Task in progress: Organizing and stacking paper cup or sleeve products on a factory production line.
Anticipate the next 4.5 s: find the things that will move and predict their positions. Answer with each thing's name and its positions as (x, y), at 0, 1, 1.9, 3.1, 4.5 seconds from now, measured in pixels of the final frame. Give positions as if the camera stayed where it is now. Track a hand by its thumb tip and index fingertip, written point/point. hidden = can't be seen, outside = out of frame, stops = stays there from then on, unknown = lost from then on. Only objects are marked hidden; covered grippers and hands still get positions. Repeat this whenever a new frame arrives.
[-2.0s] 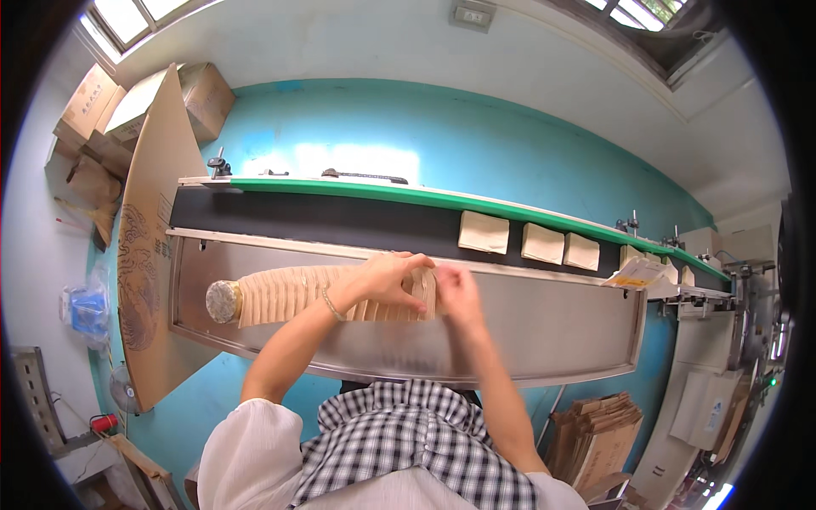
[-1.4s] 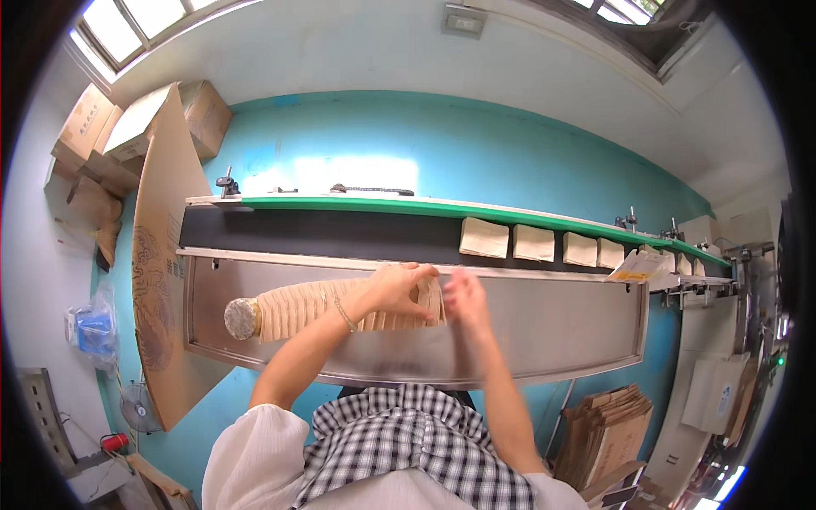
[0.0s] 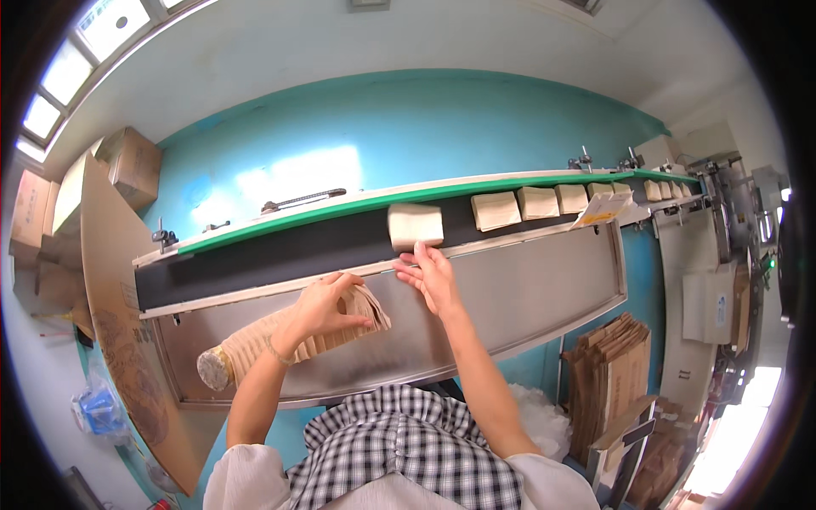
row of folded brown paper napkins: (303, 331) (325, 319) (306, 333) (297, 329) (285, 339)
small bundle of brown napkins: hidden (604, 200) (503, 298) stops
small bundle of brown napkins: (416, 226) (475, 231) hidden hidden hidden
left hand: (369, 325)/(358, 285) (354, 310)/(349, 294) (368, 300)/(358, 286) (344, 329)/(335, 279) (330, 331)/(321, 286)
right hand: (415, 252)/(410, 252) (601, 200)/(607, 195) (513, 297)/(523, 285) (359, 296)/(364, 293) (345, 279)/(349, 277)

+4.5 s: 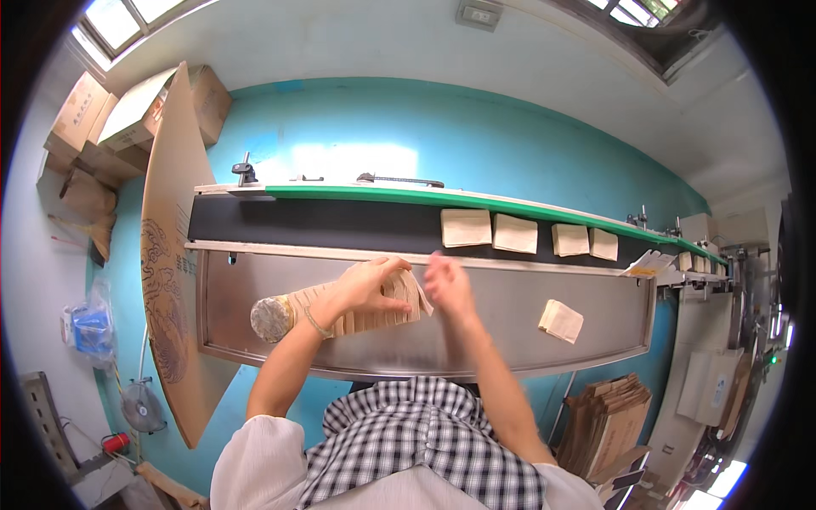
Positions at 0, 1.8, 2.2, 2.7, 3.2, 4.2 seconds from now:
row of folded brown paper napkins: (357, 306) (341, 308) (344, 304) (336, 309) (325, 312) (326, 314)
left hand: (407, 309)/(408, 265) (376, 317)/(373, 270) (371, 313)/(366, 268) (365, 317)/(361, 272) (355, 319)/(352, 273) (343, 321)/(338, 281)
right hand: (430, 265)/(429, 265) (382, 282)/(387, 279) (383, 288)/(389, 285) (374, 289)/(378, 286) (360, 290)/(367, 283) (395, 250)/(401, 257)

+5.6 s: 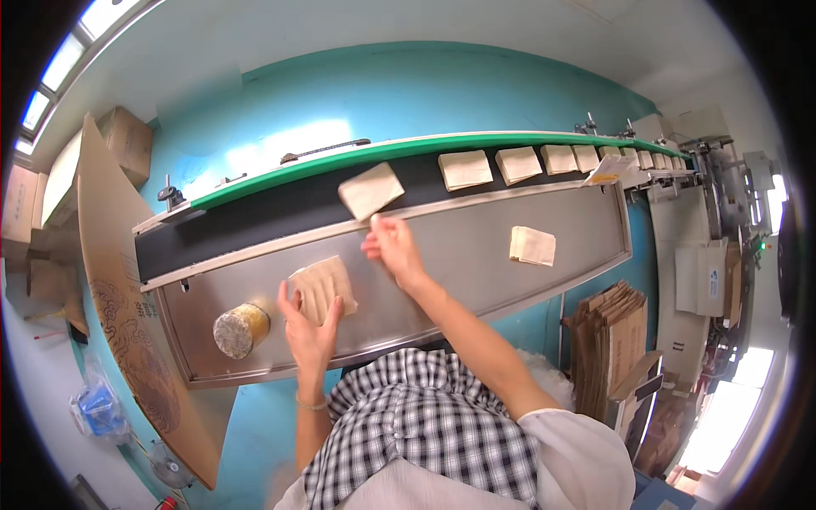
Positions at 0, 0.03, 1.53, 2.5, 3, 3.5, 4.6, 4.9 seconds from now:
row of folded brown paper napkins: (323, 288) (329, 286) (326, 270) hidden hidden hidden hidden hidden
small bundle of brown napkins: (533, 246) (533, 246) (533, 246) (533, 242) (387, 326) outside hidden hidden
left hand: (334, 300)/(284, 282) (336, 299)/(289, 280) (331, 287)/(301, 267) (357, 305)/(346, 288) (396, 360)/(358, 354) outside outside outside
right hand: (360, 232)/(364, 231) (357, 238)/(362, 236) (335, 255)/(337, 249) (531, 229)/(536, 214) (386, 298)/(387, 283) (335, 429)/(333, 421) outside outside

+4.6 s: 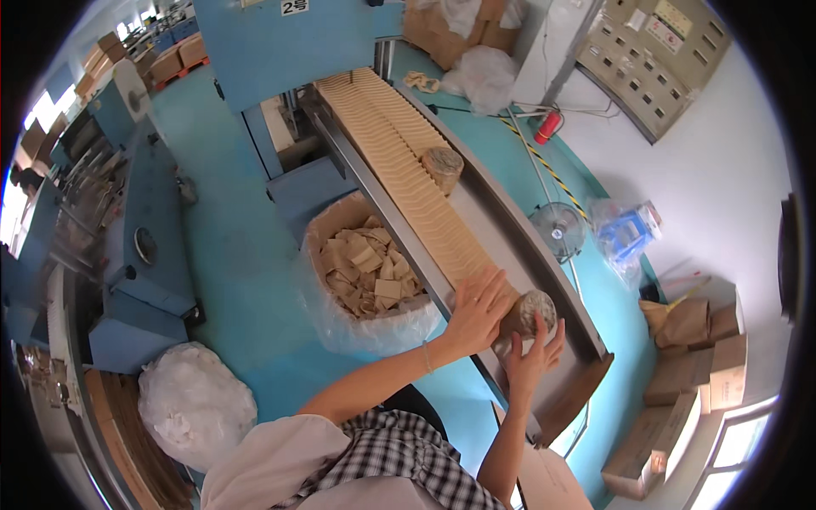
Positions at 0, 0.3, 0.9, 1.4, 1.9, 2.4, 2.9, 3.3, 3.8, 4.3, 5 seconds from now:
long row of folded brown paper napkins: (446, 240) (458, 253) (447, 252) (447, 245) (434, 226) (489, 310) (491, 306) (490, 297) (487, 297) (507, 319) (503, 325)
tape-wrapped cylindrical weight: (530, 316) (553, 299) (553, 299) (553, 299) (553, 299) (553, 299) (506, 211) (423, 203) (407, 183) stops
left hand: (496, 328)/(507, 300) (463, 294)/(454, 257) (387, 160)/(353, 149) (391, 169)/(371, 160) (400, 151)/(385, 144) (462, 210)/(437, 211) (458, 246)/(452, 226) (465, 244)/(460, 223) (465, 248)/(461, 228) (458, 240)/(455, 216) (457, 303)/(482, 256)
right hand: (523, 338)/(541, 315) (491, 339)/(520, 319) (476, 337)/(509, 312) (472, 323)/(511, 300) (494, 274)/(513, 266) (540, 344)/(568, 340) (495, 229)/(530, 204) (422, 219)/(422, 176) (409, 196)/(410, 162) (591, 365)/(608, 363) (513, 379)/(551, 362)

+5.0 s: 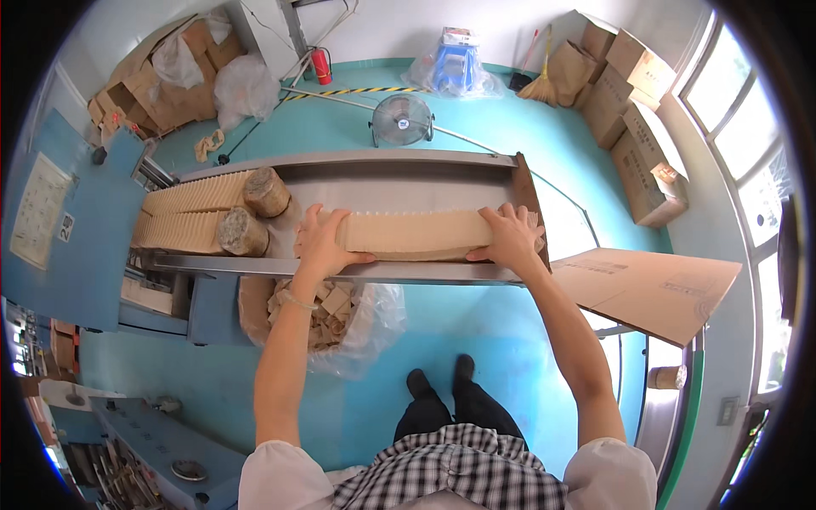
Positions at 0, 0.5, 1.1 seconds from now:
long row of folded brown paper napkins: (414, 236) (650, 293) (644, 483)
left hand: (368, 260)/(346, 212) (558, 290)/(609, 221) (639, 461)/(662, 442)
right hand: (472, 258)/(484, 215) (674, 333)/(712, 304) outside

